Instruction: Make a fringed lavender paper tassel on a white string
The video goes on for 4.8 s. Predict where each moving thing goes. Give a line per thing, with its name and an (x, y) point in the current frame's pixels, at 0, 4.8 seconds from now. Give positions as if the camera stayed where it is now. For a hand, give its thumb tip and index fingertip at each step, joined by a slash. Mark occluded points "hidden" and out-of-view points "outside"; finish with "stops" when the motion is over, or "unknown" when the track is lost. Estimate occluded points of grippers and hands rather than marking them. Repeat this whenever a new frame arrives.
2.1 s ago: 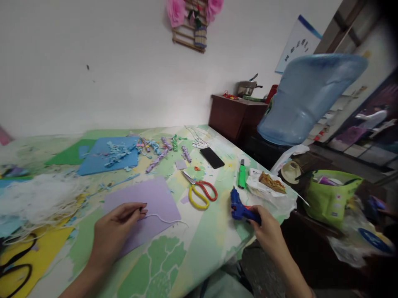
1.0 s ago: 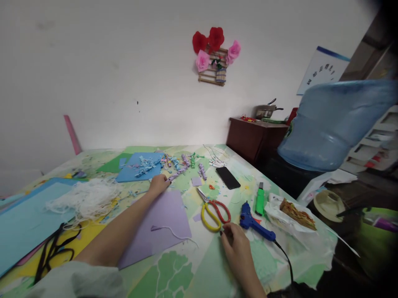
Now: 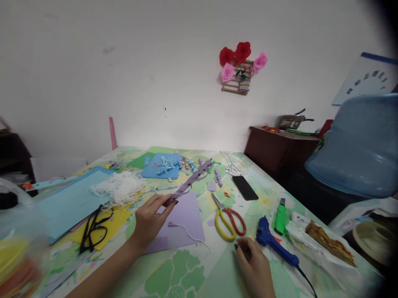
long lavender paper tube: (192, 180) (165, 197)
left hand: (174, 200)/(174, 197) (181, 229)/(184, 225)

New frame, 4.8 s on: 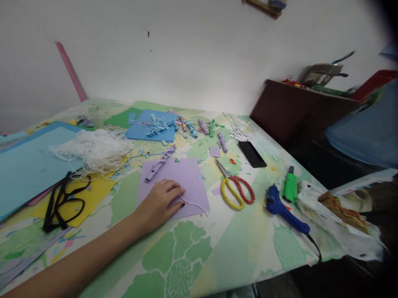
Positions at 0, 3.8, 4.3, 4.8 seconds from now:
white string with lavender paper tip: (188, 204) (196, 206) stops
small lavender paper piece: (215, 152) (183, 175) (171, 179) (173, 189)
left hand: (183, 200)/(186, 195) (174, 173)/(175, 175) (165, 179)/(164, 181) (175, 181)/(172, 187)

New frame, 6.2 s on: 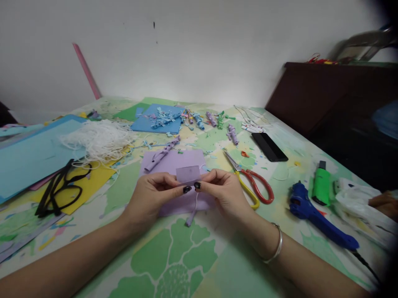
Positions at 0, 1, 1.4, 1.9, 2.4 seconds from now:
left hand: (188, 188)/(181, 188) (190, 189)/(178, 190) (190, 184)/(181, 187) (190, 186)/(172, 182) (191, 185)/(176, 180)
right hand: (195, 187)/(202, 183) (197, 185)/(205, 185) (197, 184)/(207, 183) (196, 184)/(206, 174) (196, 183)/(200, 178)

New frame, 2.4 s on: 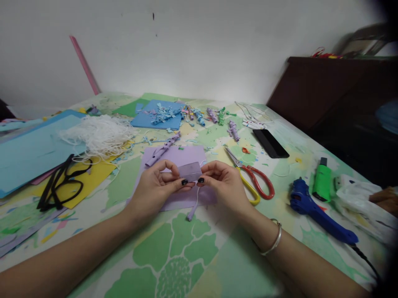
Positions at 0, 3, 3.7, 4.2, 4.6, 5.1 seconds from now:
small lavender paper piece: (190, 173) (159, 167) (157, 164) (158, 167) (161, 171) (171, 178)
green utility knife: (322, 180) (318, 138) (216, 213) (216, 210) (216, 205) (212, 203)
left hand: (192, 180)/(177, 175) (167, 162)/(164, 158) (164, 161)/(164, 160) (167, 165)/(168, 166) (170, 169)/(169, 173) (183, 186)/(181, 181)
right hand: (197, 178)/(201, 173) (307, 117)/(307, 114) (212, 242)/(203, 231) (212, 235)/(203, 214) (212, 227)/(206, 209) (206, 224)/(203, 203)

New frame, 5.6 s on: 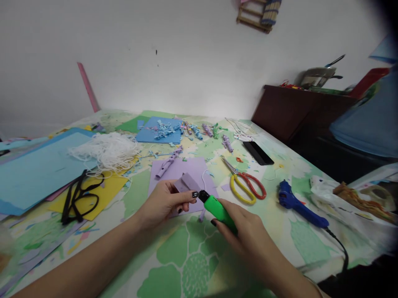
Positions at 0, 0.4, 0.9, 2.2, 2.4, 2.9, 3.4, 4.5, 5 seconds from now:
small lavender paper piece: (187, 185) (188, 186) (190, 191) (190, 202) (192, 200) (192, 196) (192, 200) (196, 207) (197, 209)
green utility knife: (215, 209) (218, 211) (217, 212) (218, 217) (219, 216) (222, 215) (227, 222) stops
left hand: (199, 194)/(193, 199) (200, 197)/(195, 202) (205, 203)/(199, 207) (200, 193)/(193, 195) (200, 191)/(193, 193) (205, 202)/(203, 203) (205, 208)/(204, 210) (210, 219)/(206, 218) (209, 222)/(207, 220)
right hand: (218, 220)/(213, 202) (224, 225)/(218, 205) (220, 226)/(214, 205) (226, 231)/(223, 209) (227, 229)/(223, 208) (227, 229)/(225, 207) (234, 240)/(231, 213) stops

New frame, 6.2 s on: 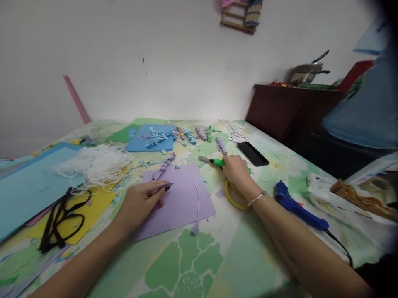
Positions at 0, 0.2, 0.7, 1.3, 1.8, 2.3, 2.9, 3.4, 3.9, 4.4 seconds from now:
small lavender paper piece: (161, 187) (162, 192) (178, 193) (178, 191) (175, 193) (179, 193) (181, 193) (181, 193) (184, 194) (181, 192)
left hand: (168, 188)/(170, 184) (163, 190)/(171, 181) (171, 196)/(178, 188) (178, 187)/(175, 187) (179, 192)/(174, 192) (183, 197)/(179, 194) (185, 199)/(179, 202) (185, 199)/(181, 201) (187, 201)/(182, 213) (184, 198)/(182, 209)
right hand: (217, 162)/(220, 160) (210, 168)/(207, 170) (180, 204)/(186, 209) (186, 197)/(185, 204) (185, 203)/(183, 199) (180, 198)/(186, 198) (182, 198)/(188, 192) (182, 198)/(188, 201) (185, 200)/(189, 203) (185, 196)/(187, 198)

